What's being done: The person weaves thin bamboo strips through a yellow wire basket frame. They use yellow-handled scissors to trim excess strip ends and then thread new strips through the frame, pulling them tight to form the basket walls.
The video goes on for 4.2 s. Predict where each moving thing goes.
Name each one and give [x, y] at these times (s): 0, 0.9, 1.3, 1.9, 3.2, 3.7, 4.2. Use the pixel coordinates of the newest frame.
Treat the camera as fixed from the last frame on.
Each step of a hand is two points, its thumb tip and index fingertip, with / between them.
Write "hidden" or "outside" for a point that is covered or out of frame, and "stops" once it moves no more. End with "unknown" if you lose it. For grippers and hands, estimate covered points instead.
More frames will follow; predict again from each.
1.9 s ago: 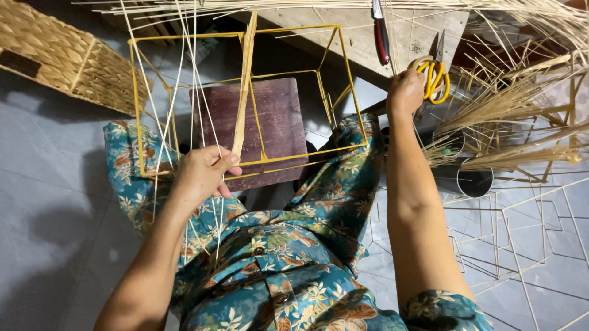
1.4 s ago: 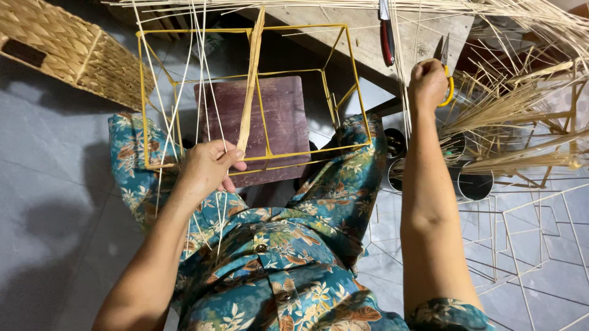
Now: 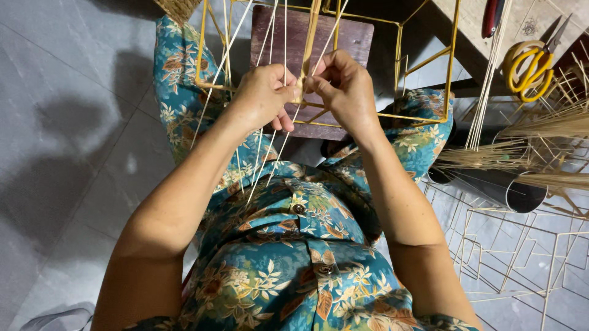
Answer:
flat tan weaving strip: [310, 39] [313, 47] [316, 41] [320, 120] [321, 120] [373, 142] [336, 47]
thin pale bamboo stick: [314, 71] [305, 83] [307, 82] [307, 79] [300, 77] [311, 75] [307, 70]
left hand: [298, 89]/[296, 90] [297, 90]/[297, 80] [294, 92]/[303, 91] [305, 94]/[304, 100] [304, 89]/[307, 95] [305, 99]/[310, 72] [309, 101]/[308, 107]
right hand: [312, 77]/[316, 72] [292, 140]/[288, 147] [292, 116]/[310, 84] [333, 126]/[325, 140] [332, 128]/[325, 138] [359, 91]/[336, 92] [403, 43]/[386, 43]

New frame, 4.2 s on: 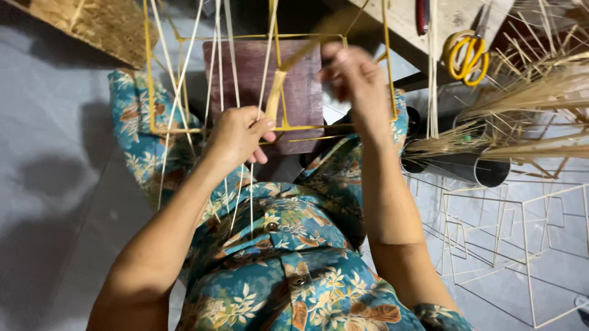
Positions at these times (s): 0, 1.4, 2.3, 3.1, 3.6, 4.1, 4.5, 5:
flat tan weaving strip: [283, 69] [274, 50] [275, 67] [269, 74] [267, 72] [255, 70] [255, 71] [255, 77]
thin pale bamboo stick: [262, 94] [261, 87] [263, 103] [260, 106] stops
thin pale bamboo stick: hidden hidden [302, 56] [271, 107] [271, 109] [268, 106] [268, 107] [272, 106]
yellow wire basket frame: [271, 60] [268, 60] [273, 69] stops
left hand: [270, 122]/[271, 127] [268, 121]/[267, 125] [271, 111]/[269, 116] [266, 115]/[259, 105] [265, 114]/[265, 104] [260, 116]/[264, 100] [258, 117]/[262, 95] [261, 115]/[264, 108]
right hand: [342, 56]/[328, 58] [473, 22]/[464, 21] [306, 47]/[305, 49] [281, 157]/[276, 169] [274, 167]/[273, 179] [281, 159]/[266, 162] [275, 156]/[274, 161] [279, 155]/[276, 161]

